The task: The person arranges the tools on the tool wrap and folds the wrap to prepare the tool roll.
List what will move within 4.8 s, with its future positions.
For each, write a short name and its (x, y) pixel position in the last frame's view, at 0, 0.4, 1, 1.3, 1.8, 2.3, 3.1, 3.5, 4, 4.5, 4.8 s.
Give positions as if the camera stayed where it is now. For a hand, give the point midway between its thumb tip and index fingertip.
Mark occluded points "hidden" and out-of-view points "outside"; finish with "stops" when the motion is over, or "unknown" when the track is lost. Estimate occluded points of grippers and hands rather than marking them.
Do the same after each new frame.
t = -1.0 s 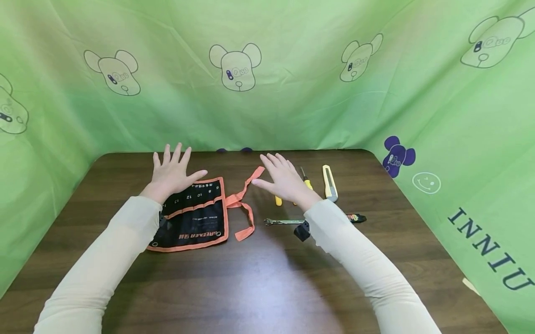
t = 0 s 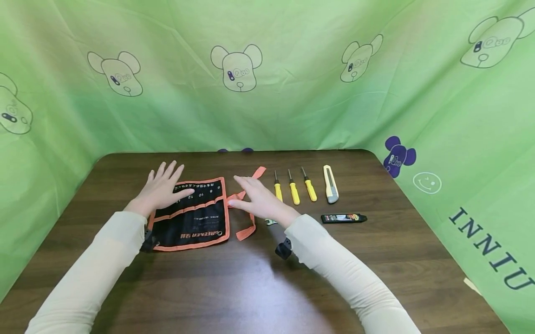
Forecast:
left hand: (202, 177) (198, 185) (192, 192) (192, 194) (192, 196) (189, 198) (185, 202) (186, 203) (189, 205) (193, 208) (193, 211)
right hand: (246, 188) (234, 201) (228, 221) (231, 229) (231, 232) (232, 229) (236, 219) (237, 216) (239, 213) stops

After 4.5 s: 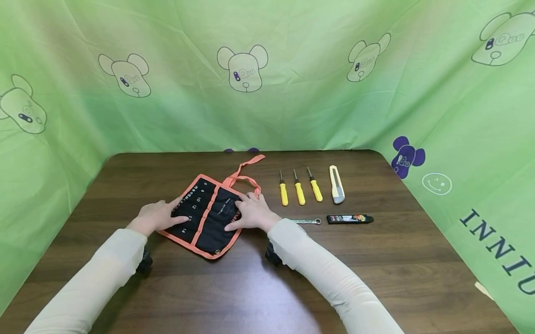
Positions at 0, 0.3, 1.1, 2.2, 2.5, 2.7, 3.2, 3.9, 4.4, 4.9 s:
black tool wrap with orange trim: (204, 215) (206, 214) (216, 211) (218, 208) stops
right hand: (244, 215) (248, 214) (257, 207) (258, 212) (258, 209) (260, 202) (271, 190) (297, 179) (324, 171) (343, 175)

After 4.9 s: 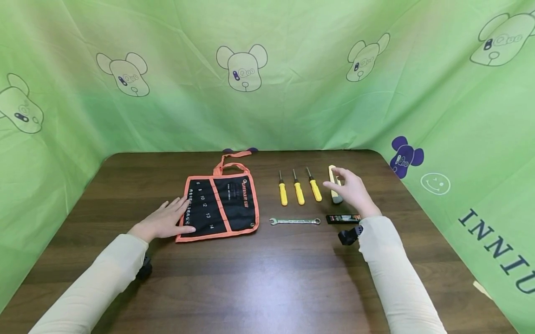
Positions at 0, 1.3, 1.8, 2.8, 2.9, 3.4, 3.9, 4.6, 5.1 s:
pale yellow utility knife: (335, 184) (336, 184) (335, 184) (331, 172) (330, 169) (316, 156) (296, 161) (269, 191) (262, 216)
right hand: (343, 175) (348, 191) (349, 194) (351, 180) (350, 176) (338, 162) (321, 167) (297, 192) (289, 209)

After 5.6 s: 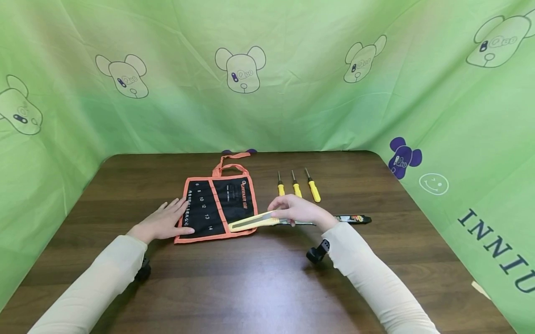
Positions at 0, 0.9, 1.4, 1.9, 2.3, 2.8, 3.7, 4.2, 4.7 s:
pale yellow utility knife: (257, 221) (247, 221) (239, 223) (236, 225) stops
right hand: (284, 214) (273, 220) (264, 219) (262, 223) (260, 224) (259, 226) (255, 225) (255, 225) (265, 211)

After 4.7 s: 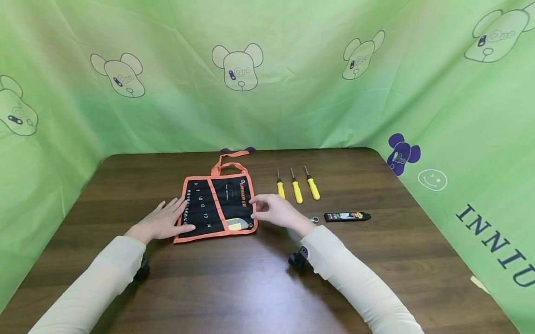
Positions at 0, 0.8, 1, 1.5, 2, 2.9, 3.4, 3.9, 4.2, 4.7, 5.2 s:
slim black blade case: (347, 216) (347, 216) (347, 216) (347, 216) (347, 216) (347, 217) (346, 214) (336, 199) (324, 191) (297, 184) (272, 194)
right hand: (265, 209) (308, 186) (323, 185) (347, 192) (360, 207) (363, 217) (363, 215) (354, 201) (341, 192) (316, 186) (292, 194)

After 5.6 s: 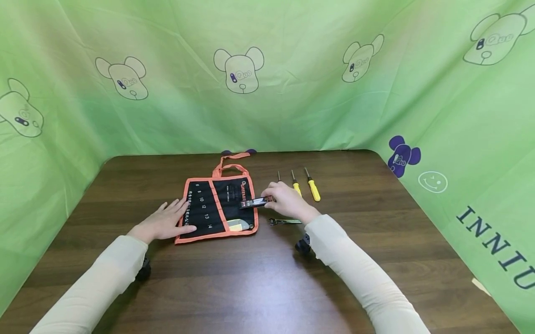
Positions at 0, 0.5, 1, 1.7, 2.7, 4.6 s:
slim black blade case: (258, 201) (248, 204) (243, 208) (240, 212) (233, 213) (230, 214)
right hand: (277, 202) (266, 205) (260, 210) (259, 212) (250, 213) (251, 214)

